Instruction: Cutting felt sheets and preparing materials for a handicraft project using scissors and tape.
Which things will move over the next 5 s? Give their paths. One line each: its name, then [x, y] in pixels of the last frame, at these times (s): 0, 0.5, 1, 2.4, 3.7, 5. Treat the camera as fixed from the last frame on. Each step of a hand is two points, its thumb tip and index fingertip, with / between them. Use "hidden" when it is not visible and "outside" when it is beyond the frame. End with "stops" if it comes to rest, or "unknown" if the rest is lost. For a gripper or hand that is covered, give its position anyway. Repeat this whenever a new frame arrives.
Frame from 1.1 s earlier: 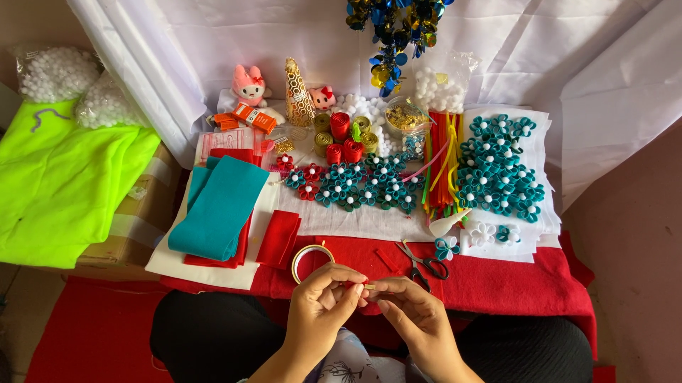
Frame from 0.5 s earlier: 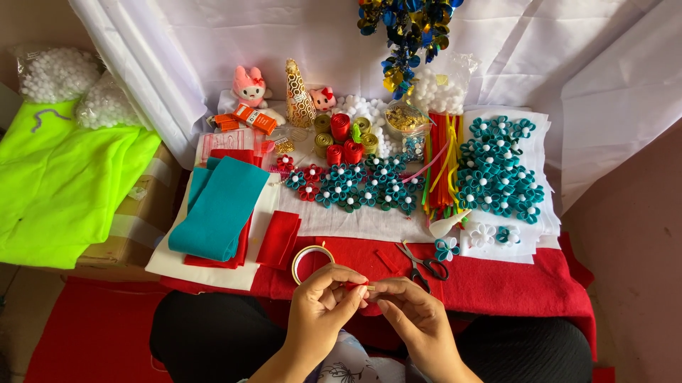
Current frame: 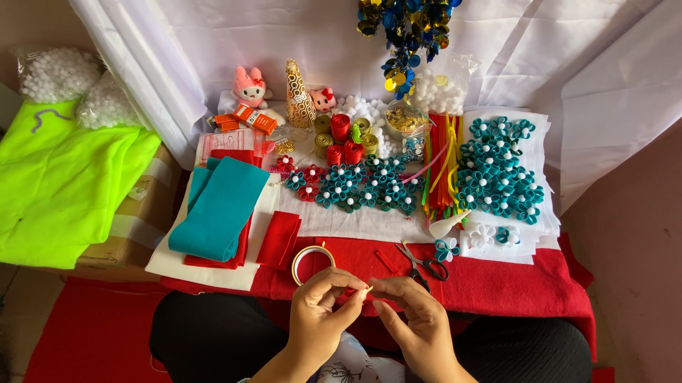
small red felt strip: [360, 290] [363, 287] [364, 286] [370, 292] stops
right hand: [376, 310]/[370, 287] [374, 299]/[370, 288] [373, 295]/[372, 288] [374, 304]/[377, 292] [374, 311]/[374, 296] [378, 304]/[379, 296]

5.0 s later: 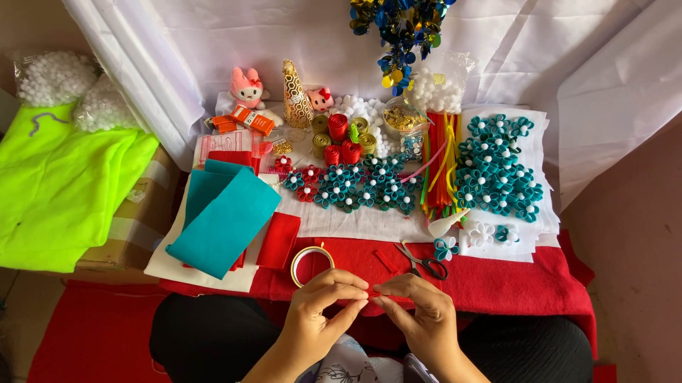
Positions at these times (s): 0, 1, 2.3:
small red felt strip: [372, 295] [373, 290] [383, 275]
teal felt sheet: [224, 223] [224, 223] [231, 241]
left hand: [364, 305]/[364, 299] [365, 301]/[365, 291] [201, 255]/[191, 259]
right hand: [376, 304]/[377, 296] [382, 297]/[381, 297] [385, 281]/[385, 274]

